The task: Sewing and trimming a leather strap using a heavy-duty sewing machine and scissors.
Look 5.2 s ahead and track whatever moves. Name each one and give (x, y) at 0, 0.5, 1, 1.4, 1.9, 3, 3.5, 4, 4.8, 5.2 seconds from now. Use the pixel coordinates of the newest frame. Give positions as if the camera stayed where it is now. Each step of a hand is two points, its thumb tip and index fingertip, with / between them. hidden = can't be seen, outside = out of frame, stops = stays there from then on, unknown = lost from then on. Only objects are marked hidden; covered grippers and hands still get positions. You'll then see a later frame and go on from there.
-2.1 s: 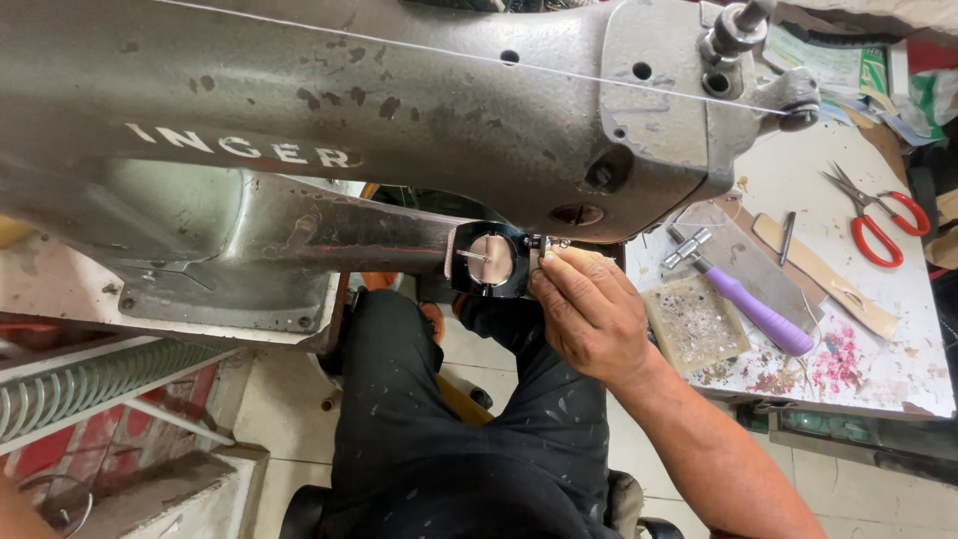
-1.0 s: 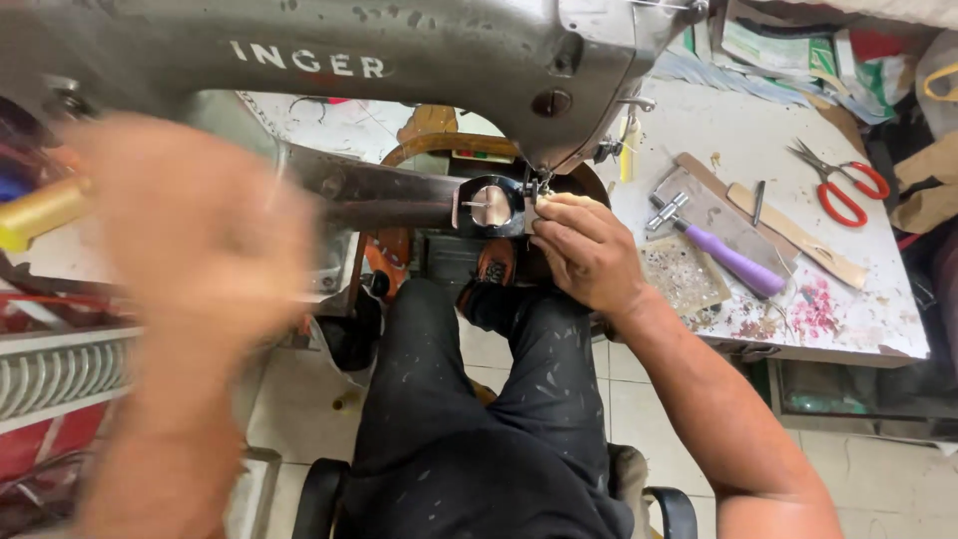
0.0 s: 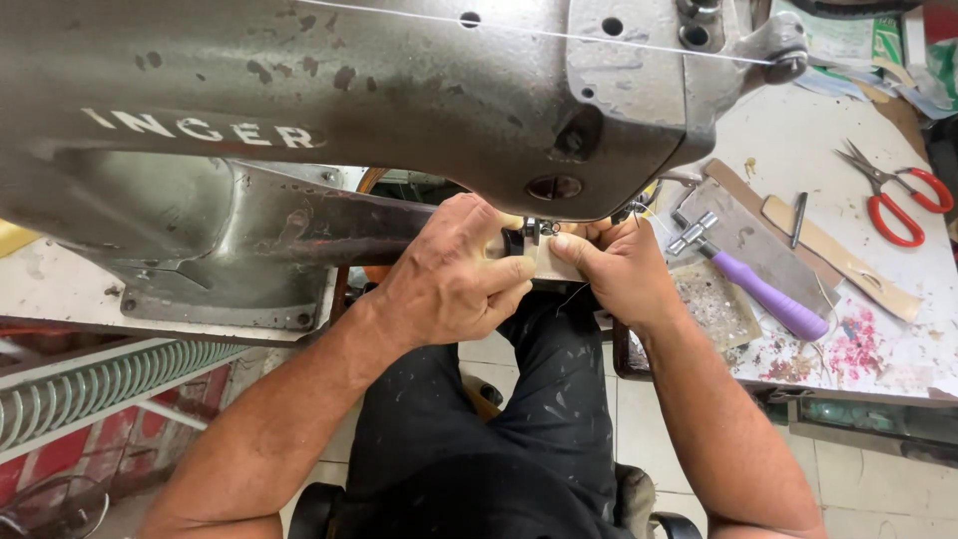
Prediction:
tan leather strap with black buckle: (545, 258) (542, 261) (543, 260) (540, 257) (541, 259) (555, 260) (562, 262) (570, 254) (550, 257) (551, 250)
left hand: (528, 270)/(536, 267) (528, 279)/(543, 268) (531, 280)/(535, 273) (530, 278)/(537, 268) (529, 280)/(539, 269) (502, 295)/(522, 283) (507, 297)/(532, 284) (535, 277)/(550, 267) (527, 279)/(528, 267) (528, 275)/(531, 264)
right hand: (550, 242)/(556, 249) (544, 235)/(543, 236) (533, 232)/(536, 229) (536, 229)/(540, 221) (536, 222)/(542, 218) (458, 180)/(468, 178) (464, 166)/(464, 170) (436, 245)/(439, 237) (521, 267)/(545, 241) (553, 236)/(553, 256)

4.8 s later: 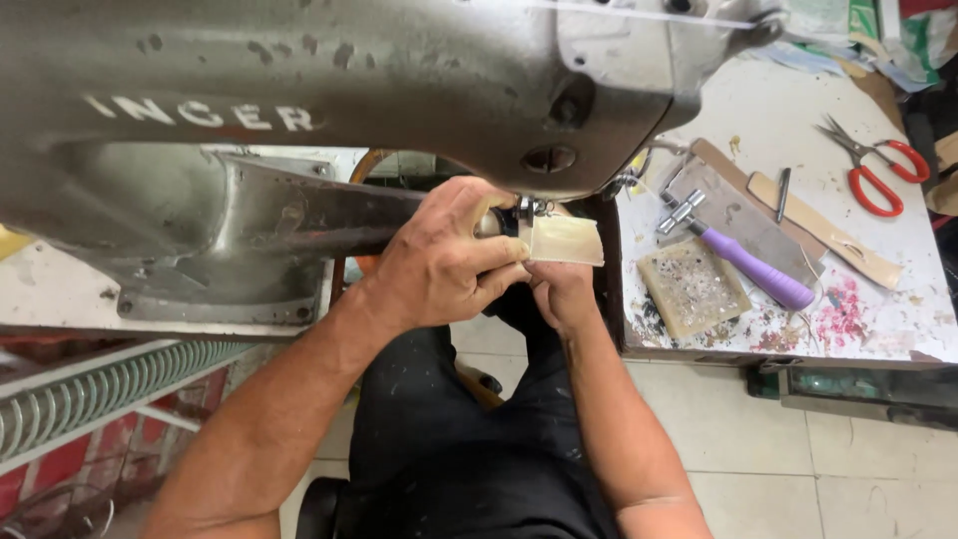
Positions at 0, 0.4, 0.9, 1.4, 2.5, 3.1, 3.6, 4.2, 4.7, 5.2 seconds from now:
left hand: (525, 262)/(525, 251) (525, 258)/(528, 248) (528, 258)/(532, 249) (525, 273)/(525, 239) (516, 256)/(503, 239) (510, 269)/(500, 225) (503, 283)/(486, 174) (504, 277)/(502, 223) (510, 268)/(501, 237) (509, 263)/(500, 236)
right hand: (517, 252)/(540, 226) (546, 222)/(548, 241) (555, 259)/(568, 235) (535, 211)/(541, 219) (533, 198)/(536, 196) (539, 205)/(539, 194) (530, 204)/(532, 201) (530, 202)/(537, 204) (530, 199)/(534, 189) (542, 212)/(546, 202)

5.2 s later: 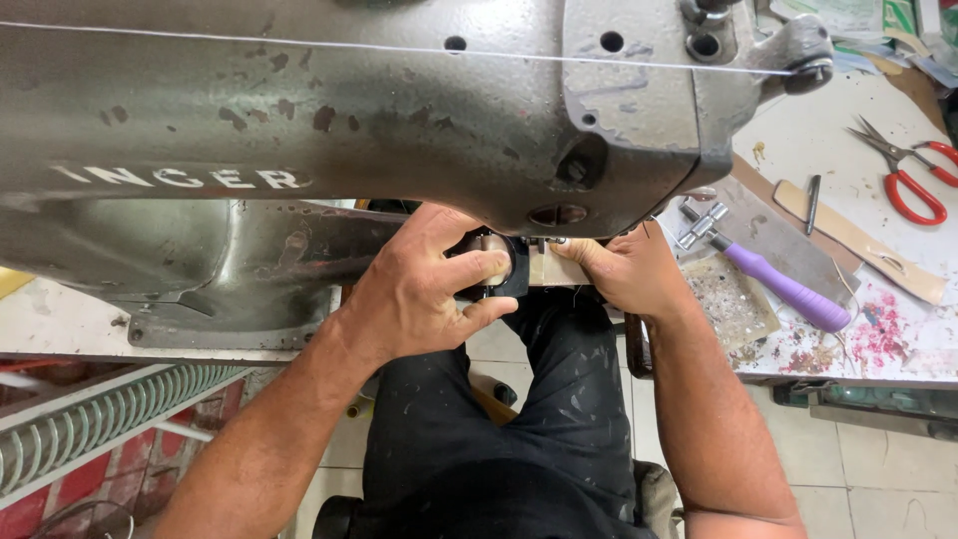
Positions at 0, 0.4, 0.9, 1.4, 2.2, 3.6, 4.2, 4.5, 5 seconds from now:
tan leather strap with black buckle: (542, 266) (543, 267) (542, 266) (542, 265) (547, 256) (548, 242) stops
left hand: (515, 296)/(506, 268) (511, 294)/(504, 269) (508, 289)/(500, 269) (510, 287)/(502, 267) (516, 281)/(502, 263) (512, 265)/(495, 251) (513, 266)/(497, 248) (513, 268)/(499, 241) (512, 270)/(501, 241)
right hand: (551, 237)/(555, 225) (543, 230)/(545, 217) (550, 231)/(552, 217) (543, 228)/(547, 216) (545, 223)/(546, 207) (568, 222)/(564, 211) (563, 219)/(560, 215) (558, 222)/(557, 220) (558, 222)/(570, 236)

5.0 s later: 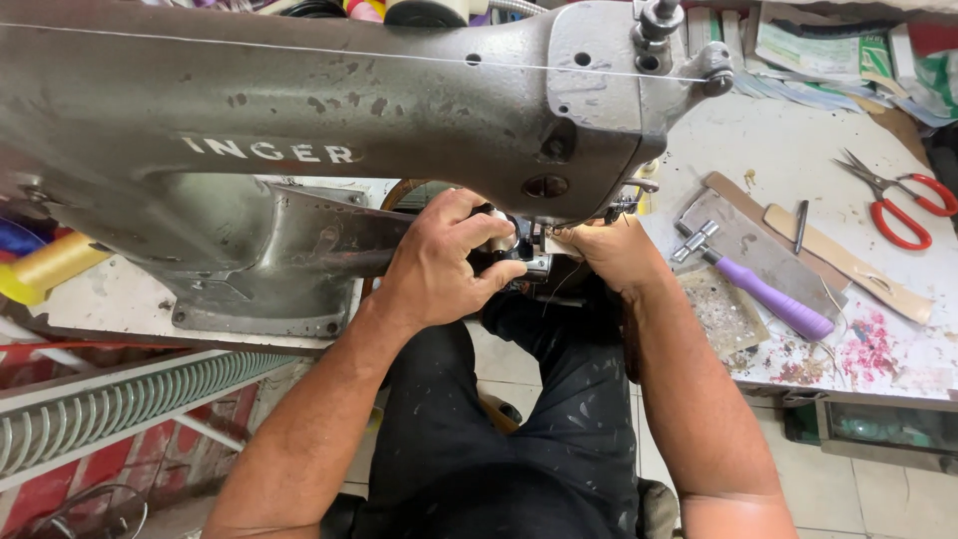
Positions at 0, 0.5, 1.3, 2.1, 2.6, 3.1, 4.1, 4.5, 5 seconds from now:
tan leather strap with black buckle: (549, 241) (550, 244) (551, 251) (547, 253) (549, 259) (547, 273) (522, 326) (500, 353) (496, 344)
left hand: (516, 264)/(508, 237) (515, 266)/(507, 234) (518, 279)/(512, 238) (519, 273)/(517, 232) (519, 284)/(514, 243) (518, 281)/(512, 274) (518, 352)/(512, 334) (491, 389)/(488, 374) (489, 380)/(482, 365)
right hand: (560, 228)/(570, 241) (553, 230)/(557, 221) (537, 217)/(540, 194) (548, 230)/(548, 208) (547, 234)/(551, 232) (551, 257)/(552, 252) (601, 334)/(617, 311) (890, 287)/(896, 292) (879, 235)/(874, 210)

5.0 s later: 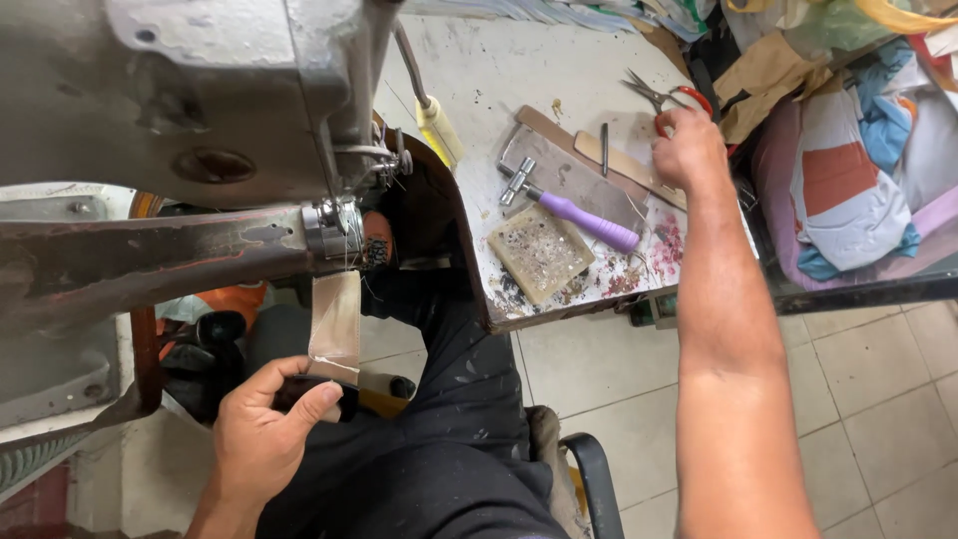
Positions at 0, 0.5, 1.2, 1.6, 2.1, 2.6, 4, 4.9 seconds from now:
tan leather strap with black buckle: (334, 341) (339, 338) (316, 356) (320, 350) (325, 340) (314, 347) (308, 392) (331, 394)
red-handled scissors: (663, 103) (659, 105) (652, 132) (688, 257) (301, 415) (273, 406) (376, 428) (442, 420)
left hand: (334, 385)/(324, 369) (338, 378)/(332, 347) (319, 396)/(307, 360) (318, 390)/(313, 357) (316, 377)/(317, 349) (305, 376)/(308, 350) (299, 413)/(313, 405) (317, 417)/(330, 401)
right hand: (662, 146)/(656, 123) (672, 109)/(663, 103) (675, 138)/(676, 125) (683, 221)/(705, 204) (390, 422)/(390, 346) (376, 421)/(384, 345) (428, 423)/(436, 384) (466, 389)/(477, 364)

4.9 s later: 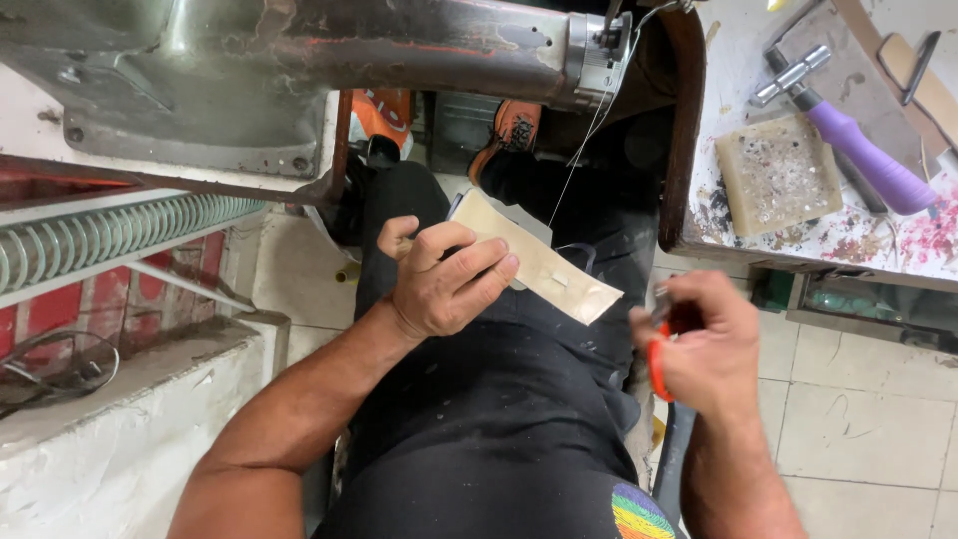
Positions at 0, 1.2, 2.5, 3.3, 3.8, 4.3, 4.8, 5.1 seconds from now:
tan leather strap with black buckle: (527, 258) (521, 256) (529, 262) (534, 266) (535, 270) (536, 277) (538, 278) (533, 271)
red-handled scissors: (660, 329) (593, 322) (623, 327) (598, 319) (596, 319) (598, 331) (600, 329) (584, 324)
left hand: (511, 275)/(520, 264) (500, 268)/(516, 260) (502, 274)/(524, 270) (505, 282)/(536, 275) stops
right hand: (633, 305)/(656, 284) (604, 331)/(607, 299) (625, 328)/(638, 300) (610, 328)/(617, 311) (600, 328)/(614, 311) (612, 341)/(620, 331) (612, 344)/(628, 334) (593, 335)/(600, 323)

